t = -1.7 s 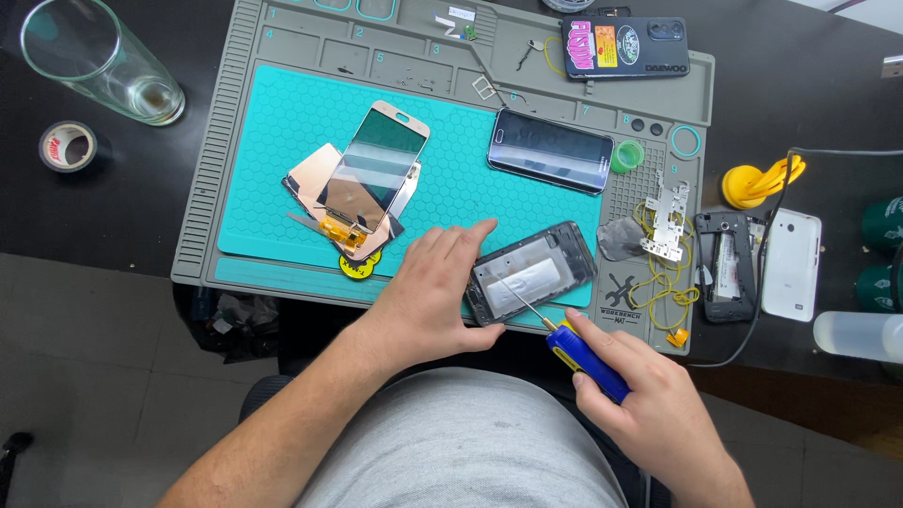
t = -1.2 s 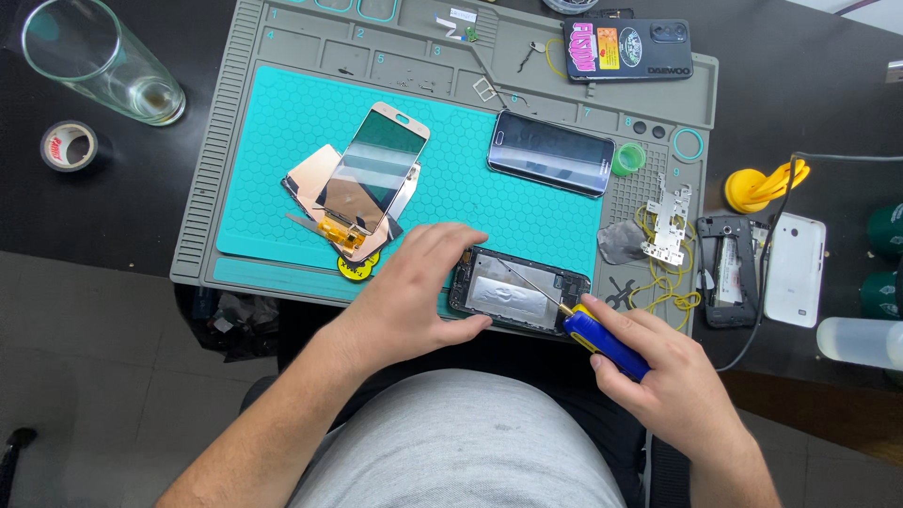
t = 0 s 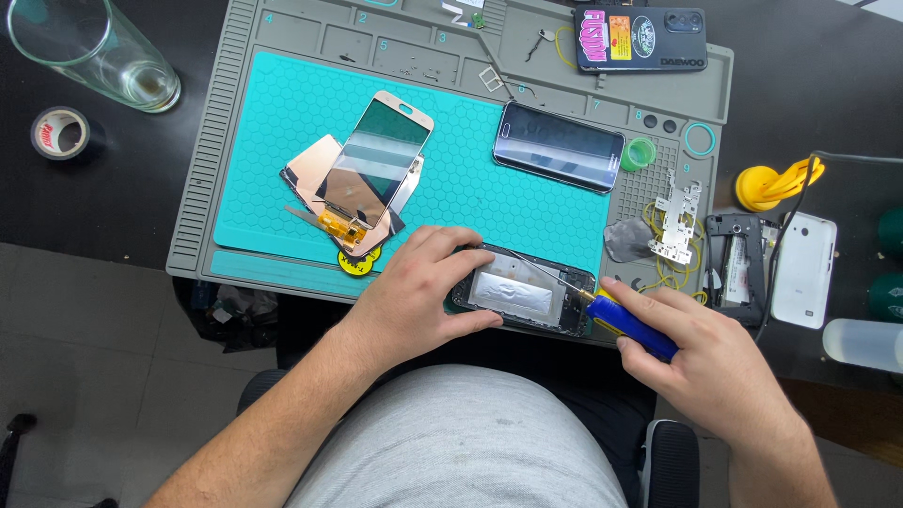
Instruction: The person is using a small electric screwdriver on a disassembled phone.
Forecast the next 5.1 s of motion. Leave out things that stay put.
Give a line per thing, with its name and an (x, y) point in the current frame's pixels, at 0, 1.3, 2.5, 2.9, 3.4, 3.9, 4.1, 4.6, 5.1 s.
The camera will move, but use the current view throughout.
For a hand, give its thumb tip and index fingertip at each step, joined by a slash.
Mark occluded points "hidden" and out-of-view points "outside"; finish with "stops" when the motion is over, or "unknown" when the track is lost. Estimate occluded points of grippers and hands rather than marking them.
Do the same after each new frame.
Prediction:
blue and yellow electric screwdriver: (624, 323) (617, 312) (615, 298) stops
right hand: (623, 342)/(601, 279) (620, 333)/(591, 272) (620, 319)/(589, 262) (622, 318)/(589, 263) (620, 316)/(588, 260) (621, 315)/(592, 262) (622, 317)/(590, 262) (620, 314)/(585, 257) (620, 311)/(584, 257)

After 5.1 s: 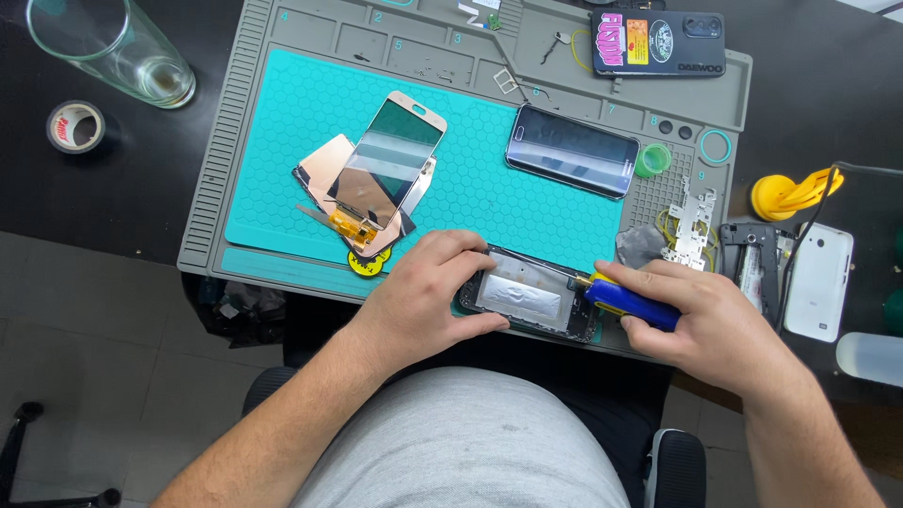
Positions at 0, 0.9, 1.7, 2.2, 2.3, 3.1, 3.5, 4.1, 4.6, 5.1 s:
blue and yellow electric screwdriver: (624, 301) (625, 295) (625, 404) (630, 413) (631, 411) (636, 339) (612, 312) (615, 309) stops
left hand: (504, 324)/(494, 264) (504, 325)/(493, 265) (481, 362)/(478, 369) (471, 359)/(463, 370) (465, 354)/(459, 367) (486, 260)/(481, 212) (505, 331)/(482, 207) stops
right hand: (631, 320)/(596, 264) (629, 315)/(599, 258) (637, 425)/(589, 366) (646, 442)/(599, 370) (647, 443)/(600, 370) (638, 359)/(616, 294) (614, 336)/(585, 274) (619, 332)/(591, 271) (619, 332)/(592, 272) (623, 326)/(591, 265)

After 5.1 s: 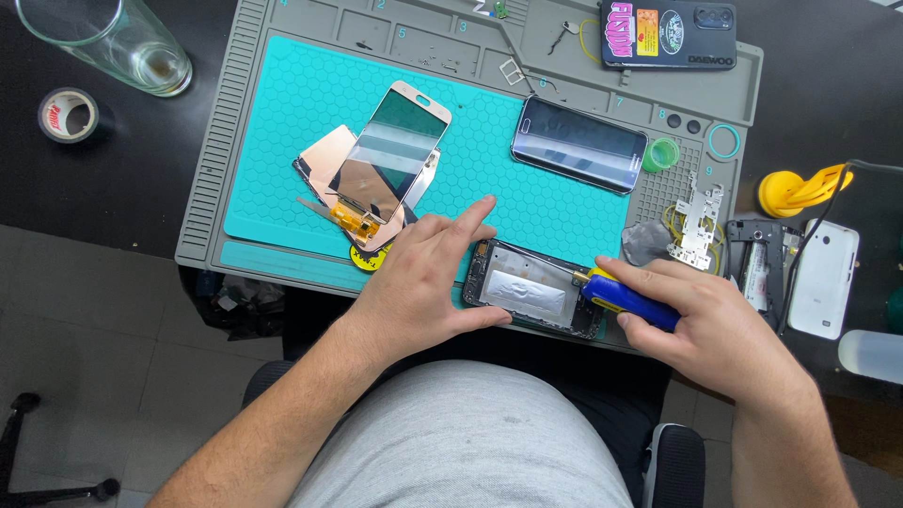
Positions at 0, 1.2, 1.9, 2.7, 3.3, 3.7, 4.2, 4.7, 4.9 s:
blue and yellow electric screwdriver: (622, 299) (611, 287) stops
left hand: (505, 324)/(488, 202) (504, 320)/(488, 197) (504, 321)/(482, 193) (504, 320)/(474, 185) (505, 319)/(471, 181) (504, 319)/(470, 177) (458, 306)/(407, 171) (420, 284)/(415, 279) (419, 280)/(410, 289)
right hand: (628, 322)/(596, 260) (615, 309)/(583, 251) stops

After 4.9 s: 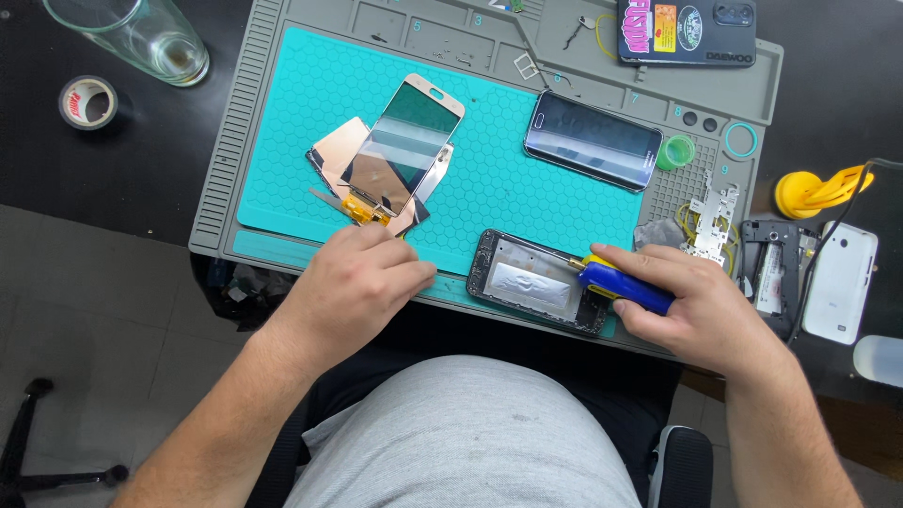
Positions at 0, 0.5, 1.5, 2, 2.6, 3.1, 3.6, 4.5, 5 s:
left hand: (429, 272)/(420, 281) (438, 257)/(428, 261) (486, 306)/(464, 257) (489, 306)/(474, 245) stops

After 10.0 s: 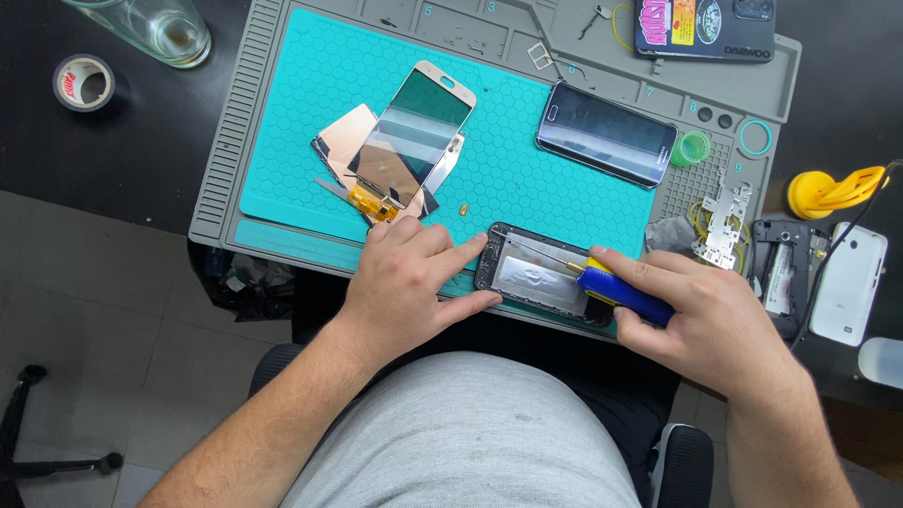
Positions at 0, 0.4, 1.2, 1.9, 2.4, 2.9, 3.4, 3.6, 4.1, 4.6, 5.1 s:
blue and yellow electric screwdriver: (618, 288) (617, 292) (620, 285) (618, 285) (633, 286) (645, 294) (629, 304) (609, 322) (668, 300) (675, 307) (679, 343)
black phone frame with silver plate: (546, 274) (545, 273) (544, 275) (544, 273) (545, 273) (545, 278) (551, 262) (541, 272) (543, 268) (537, 247) (536, 249)
left hand: (496, 300)/(483, 242) (497, 299)/(482, 241) (496, 300)/(482, 242) (497, 299)/(483, 241) (495, 300)/(484, 240) (496, 303)/(489, 233) (498, 225)/(528, 169) (526, 239)/(532, 169) (565, 356)/(598, 278) (550, 328)/(555, 275) (558, 294)/(584, 247)
right hand: (630, 313)/(592, 250) (629, 316)/(591, 251) (634, 308)/(597, 242) (632, 309)/(593, 245) (645, 311)/(608, 246) (641, 318)/(631, 259) (621, 325)/(627, 272) (604, 347)/(597, 290) (657, 322)/(662, 254) (665, 329)/(668, 259) (670, 365)/(675, 295)

